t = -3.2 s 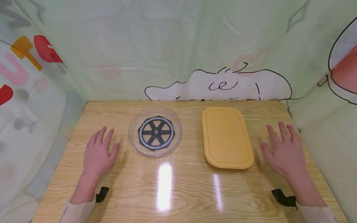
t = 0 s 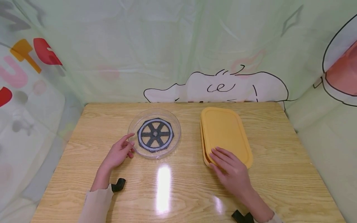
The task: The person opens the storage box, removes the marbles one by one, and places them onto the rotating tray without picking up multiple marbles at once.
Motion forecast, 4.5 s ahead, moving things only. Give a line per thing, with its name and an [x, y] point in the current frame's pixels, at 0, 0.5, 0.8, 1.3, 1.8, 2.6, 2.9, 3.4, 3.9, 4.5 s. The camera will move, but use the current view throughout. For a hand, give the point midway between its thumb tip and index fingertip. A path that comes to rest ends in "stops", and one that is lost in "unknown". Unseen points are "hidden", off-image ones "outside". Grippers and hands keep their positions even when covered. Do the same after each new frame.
yellow plastic lid: [226, 137] [234, 131] [253, 126] [277, 127] [278, 132] [269, 138] stops
right hand: [218, 159] [239, 151] [279, 140] [321, 134] [322, 143] [306, 152] [309, 147] [272, 133] [244, 124] [217, 118]

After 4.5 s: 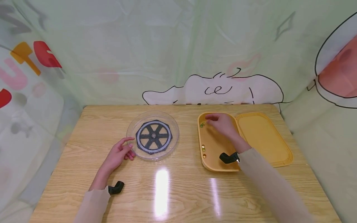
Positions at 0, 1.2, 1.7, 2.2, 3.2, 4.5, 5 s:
yellow-green glass marble: [203, 125] [202, 126] [203, 126] [204, 120] [178, 117] [145, 126] [137, 149]
right hand: [215, 119] [210, 125] [209, 126] [211, 120] [185, 118] [153, 125] [160, 115]

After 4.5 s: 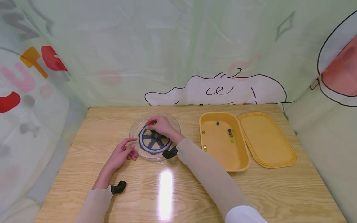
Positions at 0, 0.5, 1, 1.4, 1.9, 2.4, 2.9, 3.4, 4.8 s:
yellow-green glass marble: [147, 126] [139, 149] stops
green glass marble: [203, 132] [203, 132] [203, 132] [203, 132] [203, 132] [204, 132] [204, 133] [206, 126] [163, 126]
right hand: [155, 126] [162, 115] [188, 110] [208, 117] [213, 129] [211, 134] [212, 135] [213, 126] [170, 126]

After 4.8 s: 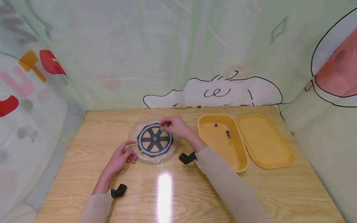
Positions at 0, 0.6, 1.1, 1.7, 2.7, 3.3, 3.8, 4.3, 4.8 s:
green glass marble: [162, 128] [149, 132] [144, 141] [138, 153] stops
right hand: [169, 127] [157, 131] [156, 132] [168, 125] [211, 130] [214, 143] [213, 147] [212, 149] [212, 146]

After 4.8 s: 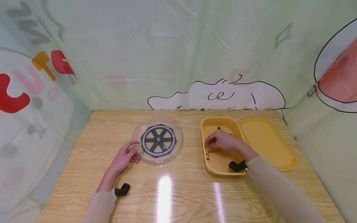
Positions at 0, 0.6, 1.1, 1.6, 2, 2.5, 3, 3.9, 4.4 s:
clear glass marble: [208, 149] [202, 137] [184, 134] [167, 135] [161, 136] [149, 146] stops
right hand: [215, 148] [209, 137] [192, 134] [175, 134] [169, 135] [176, 131] [196, 125] [216, 148] [217, 155]

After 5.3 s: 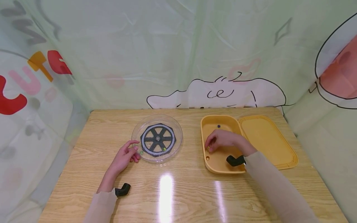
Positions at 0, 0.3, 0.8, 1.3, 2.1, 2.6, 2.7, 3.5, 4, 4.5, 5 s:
yellow-green glass marble: [208, 149] [208, 142] [203, 136] [192, 133] [165, 135] [161, 138] [160, 139] [157, 130] stops
right hand: [216, 149] [215, 143] [211, 136] [200, 134] [174, 136] [171, 137] [171, 137] [192, 127] [213, 132] [217, 146] [217, 157]

